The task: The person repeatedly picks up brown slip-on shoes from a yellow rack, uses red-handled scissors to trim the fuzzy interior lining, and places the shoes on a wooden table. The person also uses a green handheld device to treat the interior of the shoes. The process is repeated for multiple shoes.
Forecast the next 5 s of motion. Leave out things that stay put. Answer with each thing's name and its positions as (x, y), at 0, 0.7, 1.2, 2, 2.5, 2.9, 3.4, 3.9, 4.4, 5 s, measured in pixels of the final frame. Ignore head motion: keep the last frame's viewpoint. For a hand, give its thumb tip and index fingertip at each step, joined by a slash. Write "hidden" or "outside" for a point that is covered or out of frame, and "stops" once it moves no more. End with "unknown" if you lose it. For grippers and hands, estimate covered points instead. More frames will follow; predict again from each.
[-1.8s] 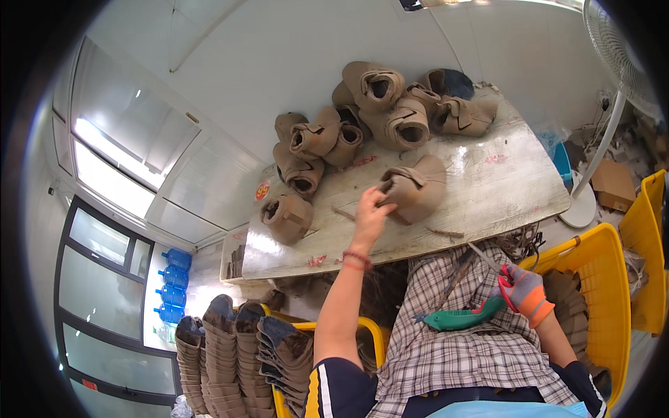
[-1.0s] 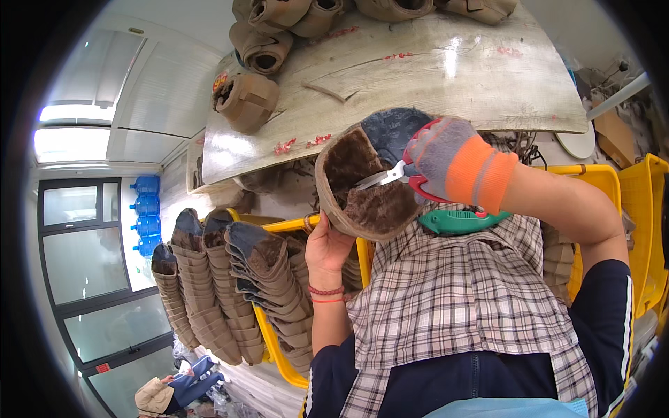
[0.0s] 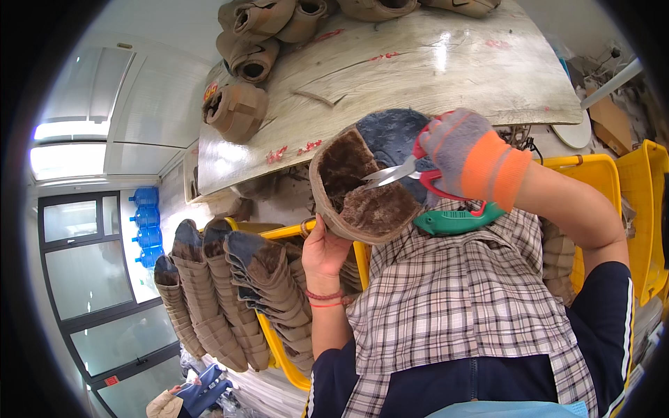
red-handled scissors: (410, 168) (429, 215) (428, 220) (475, 180) (484, 179) (479, 174) (492, 182) (513, 159) (442, 205) (430, 210)
brown fur-lined shoe upper: (371, 176) (390, 204) (389, 204) (178, 141) (227, 110) (216, 109) (209, 114) stops
brown fur-lined shoe upper: (261, 16) (261, 16) (261, 16) (261, 16) (261, 16) (261, 16) (263, 16) (347, 128) (404, 197) (404, 202)
left hand: (317, 216)/(331, 200) (320, 212)/(348, 198) (318, 209)/(344, 197) (179, 149)/(176, 154) (231, 98)/(217, 96) (212, 91)/(195, 92) (254, 34)/(246, 38) (274, 172)/(283, 158) (339, 222)/(354, 212) (347, 229)/(361, 218)
right hand: (431, 179)/(431, 159) (450, 232)/(454, 209) (450, 226)/(455, 214) (485, 195)/(491, 179) (492, 191)/(501, 181) (489, 189)/(498, 178) (498, 196)/(508, 185) (514, 181)/(524, 161) (458, 219)/(467, 197) (451, 223)/(455, 206)

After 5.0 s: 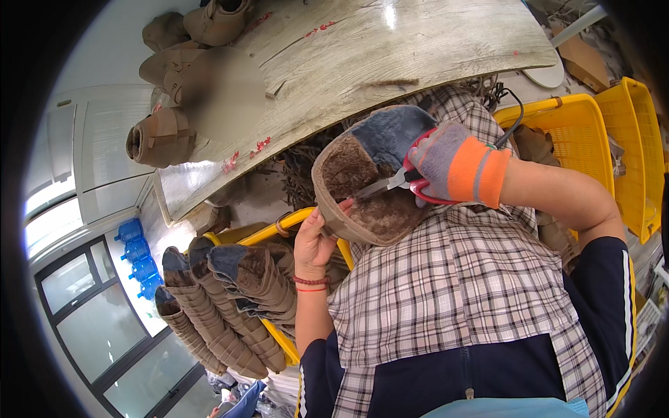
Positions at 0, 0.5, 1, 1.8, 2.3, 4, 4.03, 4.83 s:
red-handled scissors: (400, 178) (398, 182) (409, 176) (461, 173) (464, 159) (365, 160) (368, 159) (433, 82)
brown fur-lined shoe upper: (371, 175) hidden hidden (377, 183) (284, 170) (302, 177) (302, 178) (139, 146)
right hand: (425, 186)/(426, 167) (425, 190)/(425, 174) (432, 199)/(434, 165) (468, 187)/(472, 166) (475, 179)/(480, 156) (396, 163)/(395, 136) (396, 160)/(398, 132) (445, 96)/(451, 83)

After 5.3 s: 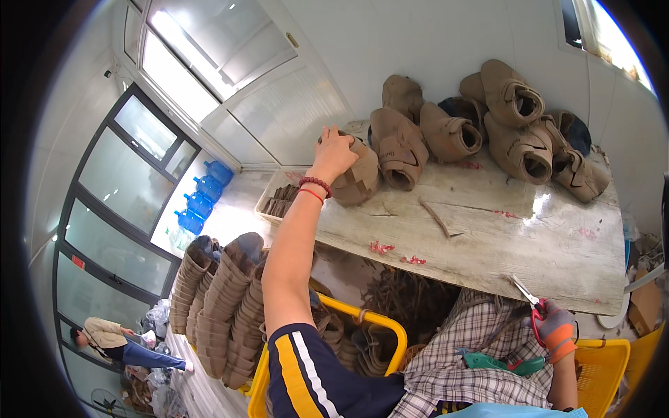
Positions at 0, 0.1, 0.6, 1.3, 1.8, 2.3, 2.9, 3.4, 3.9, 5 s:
red-handled scissors: (533, 301) (533, 299) (541, 297) (547, 308) (546, 314) (556, 323) (492, 349) (479, 364) (467, 362) (467, 360)
brown fur-lined shoe upper: (398, 147) (398, 147) (398, 147) (398, 147) (398, 148) (439, 251) (461, 356) (456, 357) stops
left hand: (354, 158)/(347, 142) (353, 157)/(345, 134) (361, 167)/(349, 137) (432, 224)/(437, 218) (416, 187)/(405, 188) (383, 249)/(394, 240) (409, 340)/(424, 345) (404, 355)/(416, 350) (407, 353)/(419, 349) (409, 353)/(421, 350)
right hand: (536, 313)/(543, 308) (534, 313)/(543, 306) (533, 313)/(548, 303) (540, 325)/(555, 313) (544, 325)/(550, 318) (552, 335)/(562, 324) (493, 365)/(507, 348) (488, 376)/(497, 361) (487, 374)/(489, 369) (482, 380)/(490, 365)

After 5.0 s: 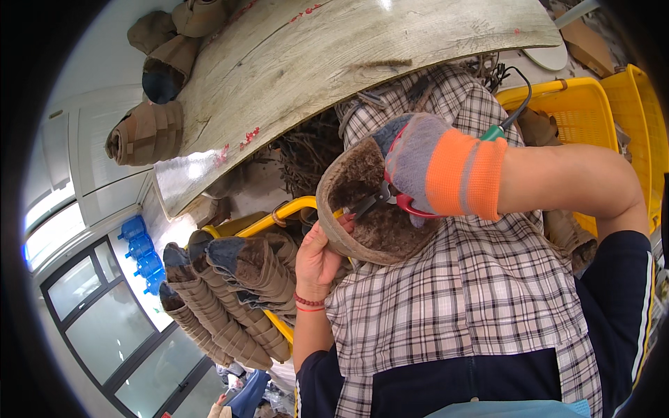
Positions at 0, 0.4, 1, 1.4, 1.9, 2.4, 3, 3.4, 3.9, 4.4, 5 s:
red-handled scissors: (385, 192) (394, 187) (404, 163) (455, 101) (460, 13) (452, 13) (429, 117) (373, 170) (373, 172) (377, 174) (383, 148)
brown fur-lined shoe upper: (373, 195) (374, 194) (370, 187) (223, 163) (239, 87) stops
brown fur-lined shoe upper: outside outside outside outside outside outside (355, 169) (359, 175) (359, 175) (360, 175) (366, 174)
left hand: (320, 230)/(334, 213) (321, 228)/(335, 211) (310, 222)/(324, 207) (194, 244)/(185, 205) (244, 22)/(230, 22) outside (279, 211)/(288, 190) (302, 215)/(307, 197) unknown
right hand: (425, 203)/(422, 178) (434, 203)/(428, 168) (428, 177)/(429, 153) (460, 115)/(467, 95) (471, 26)/(480, 17) (462, 27)/(472, 18) (443, 132)/(449, 96) (397, 177)/(398, 154) (400, 172)/(401, 163) (407, 175)/(408, 167) (412, 138)/(411, 121)

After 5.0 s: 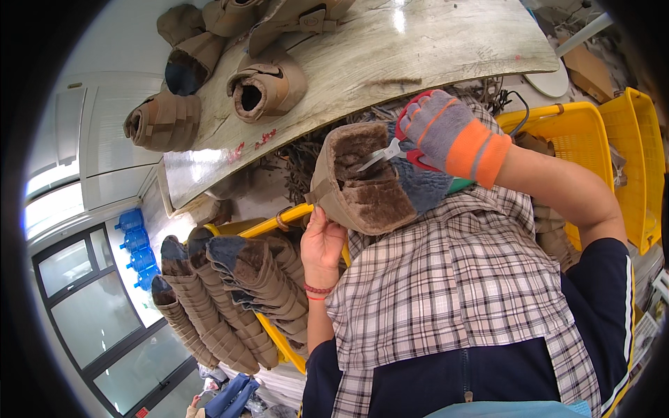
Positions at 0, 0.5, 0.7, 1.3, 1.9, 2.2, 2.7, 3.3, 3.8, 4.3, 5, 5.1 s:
red-handled scissors: (393, 150) (386, 147) (386, 147) (384, 148) (458, 112) (464, 116) (470, 84) outside outside outside stops
brown fur-lined shoe upper: (374, 178) (374, 177) (373, 177) (374, 177) (177, 147) (248, 75) (240, 77) (220, 67) (225, 62) (232, 65) (232, 64) (236, 70)
brown fur-lined shoe upper: (298, 17) (298, 17) (298, 17) (298, 17) (298, 17) (298, 17) (298, 17) (340, 1) (413, 25) (418, 29) stops
left hand: (316, 209)/(323, 193) (316, 209)/(323, 192) (317, 209)/(323, 192) (317, 210)/(324, 192) (191, 202)/(181, 190) (252, 114)/(230, 89) (231, 97)/(228, 45) (203, 114)/(196, 70) (208, 92)/(199, 100) (226, 81)/(212, 88) (247, 78)/(220, 82) (253, 86)/(227, 89)
right hand: (419, 143)/(420, 128) (408, 139)/(409, 130) (408, 138)/(411, 130) (408, 142)/(407, 132) (469, 130)/(478, 109) (471, 132)/(481, 116) (467, 97)/(480, 80) outside (443, 25)/(446, 1) (449, 27)/(454, 7) stops

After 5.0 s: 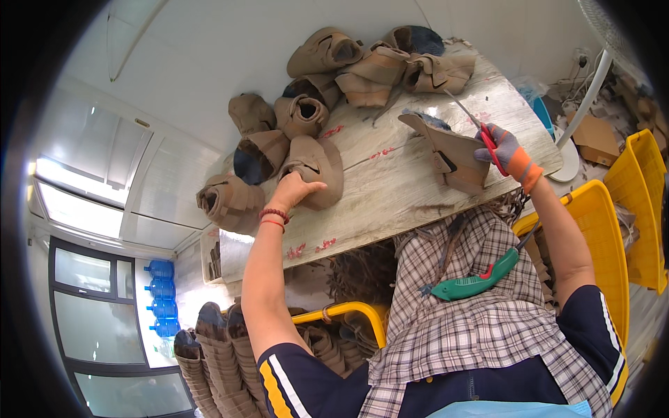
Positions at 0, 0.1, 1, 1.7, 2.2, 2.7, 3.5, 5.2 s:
red-handled scissors: (481, 129) (479, 128) (446, 176) (426, 272) (414, 273) (421, 252) (417, 247) (417, 258)
brown fur-lined shoe upper: (452, 155) (453, 154) (407, 212) (400, 278) (398, 284) (403, 284) (405, 278) (397, 268)
left hand: (326, 188)/(301, 184) (332, 196)/(307, 192) (399, 245)/(398, 230) (363, 300)/(374, 289) (366, 300)/(377, 291) (359, 287)/(373, 274) (358, 274)/(374, 264) (356, 272)/(367, 261)
right hand: (473, 155)/(477, 136) (473, 155)/(478, 138) (431, 200)/(434, 198) (443, 272)/(445, 264) (439, 274)/(437, 269) (441, 242)/(442, 237) (435, 238)/(433, 236) (427, 265)/(440, 252)

